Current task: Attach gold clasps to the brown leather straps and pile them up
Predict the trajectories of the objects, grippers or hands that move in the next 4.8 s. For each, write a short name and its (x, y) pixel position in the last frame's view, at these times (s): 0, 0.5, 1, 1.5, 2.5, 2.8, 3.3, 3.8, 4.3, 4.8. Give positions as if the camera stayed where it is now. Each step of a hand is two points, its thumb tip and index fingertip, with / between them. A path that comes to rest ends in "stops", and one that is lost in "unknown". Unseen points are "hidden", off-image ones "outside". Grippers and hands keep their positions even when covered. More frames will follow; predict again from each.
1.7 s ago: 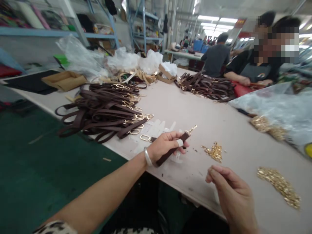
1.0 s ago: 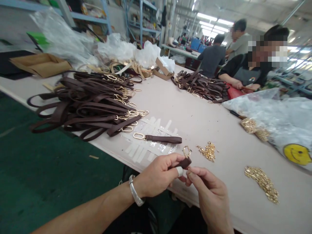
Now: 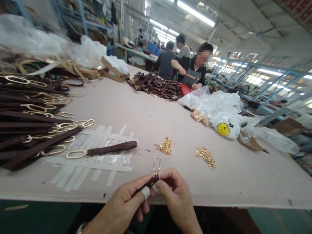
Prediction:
brown leather strap with gold clasp: (150, 183) (138, 179) (143, 179) (144, 179) (151, 194) hidden hidden hidden hidden hidden
brown leather strap with gold clasp: (110, 149) (110, 149) (110, 149) (110, 149) (110, 149) (110, 149) (110, 149) (119, 144) (102, 169) (86, 205)
left hand: (149, 187)/(154, 175) (143, 185)/(146, 174) (147, 188)/(149, 180) (149, 185)/(151, 181) (152, 201)/(154, 193) (154, 211)/(154, 203) (119, 163)/(124, 150) (103, 150)/(108, 151) (103, 174)/(111, 160) (107, 174)/(117, 165)
right hand: (162, 179)/(165, 181) (198, 157)/(194, 155) (193, 157)/(193, 154) (152, 185)/(153, 181) unknown

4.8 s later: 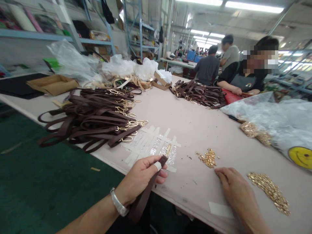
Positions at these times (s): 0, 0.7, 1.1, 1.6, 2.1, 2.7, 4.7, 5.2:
brown leather strap with gold clasp: (149, 185) (186, 183) (189, 188) (188, 187) (185, 189) (190, 185) hidden hidden
brown leather strap with gold clasp: hidden (125, 134) (125, 134) (125, 134) (125, 134) (125, 134) (118, 129) (124, 134)
left hand: (163, 166)/(168, 161) (185, 189)/(198, 181) (186, 194)/(194, 185) (190, 188)/(191, 181) (194, 194)/(188, 191) (191, 192)/(195, 189) (139, 127)/(139, 127) (142, 132)/(145, 131)
right hand: (219, 173)/(216, 173) (192, 190)/(189, 190) (192, 191)/(194, 194) (257, 186)/(251, 181) (258, 182)/(251, 177) (206, 196)/(208, 193) unknown

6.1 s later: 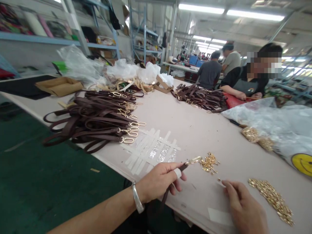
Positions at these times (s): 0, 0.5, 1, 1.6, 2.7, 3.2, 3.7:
brown leather strap with gold clasp: (177, 174) (190, 188) (193, 194) (190, 191) (188, 194) (189, 192) (196, 191)
small gold rivet: (219, 180) (193, 191) hidden hidden hidden hidden hidden
small gold rivet cap: hidden hidden hidden hidden hidden (240, 196) (211, 204)
left hand: (182, 175)/(189, 177) (193, 191)/(202, 191) (189, 199)/(204, 194) (192, 196)/(194, 188) (192, 204)/(194, 199) (193, 203)/(192, 200) (198, 200)/(200, 197)
right hand: (224, 184)/(223, 184) (194, 194)/(192, 194) (193, 198)/(200, 204) (259, 186)/(251, 177) (250, 200)/(243, 190) (251, 210)/(242, 199) (215, 207)/(216, 205)

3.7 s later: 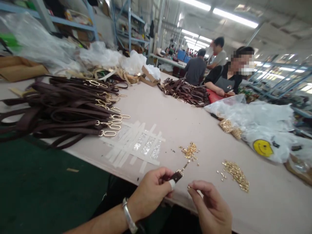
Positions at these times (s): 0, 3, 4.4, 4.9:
brown leather strap with gold clasp: (73, 131) (108, 138) (166, 180) (168, 184)
left hand: (177, 186)/(179, 183) (104, 143)/(117, 134) (170, 185)/(178, 181) (165, 192)/(178, 182)
right hand: (192, 190)/(193, 188) (216, 189)/(217, 184) (172, 187)/(171, 185) (172, 187)/(173, 192)

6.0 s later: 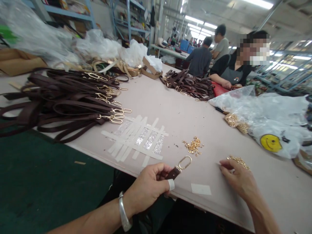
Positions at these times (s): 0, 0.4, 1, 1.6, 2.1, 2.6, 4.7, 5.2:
brown leather strap with gold clasp: (172, 175) (172, 172) (170, 174) (174, 179) (173, 181) (174, 185) hidden hidden
small gold rivet cap: (219, 166) (180, 176) (176, 176) hidden hidden hidden hidden hidden
left hand: (177, 186)/(179, 177) (178, 180)/(177, 175) (170, 180)/(176, 179) (175, 184)/(179, 184) (178, 185)/(180, 185) (173, 190)/(178, 189) (112, 142)/(121, 136) unknown
right hand: (223, 166)/(222, 164) (184, 181)/(185, 179) (177, 179)/(180, 179) (184, 183)/(190, 174) (181, 194)/(182, 190) (188, 199)/(191, 196) unknown

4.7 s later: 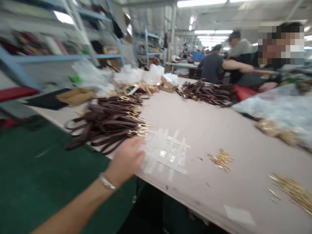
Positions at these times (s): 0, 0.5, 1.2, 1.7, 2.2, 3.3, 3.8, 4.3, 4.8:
brown leather strap with gold clasp: hidden hidden (145, 176) (165, 191) (190, 182) (191, 199) (195, 190) (197, 189) (198, 190)
small gold rivet cap: hidden hidden hidden hidden hidden hidden (270, 194) (204, 194) (203, 193)

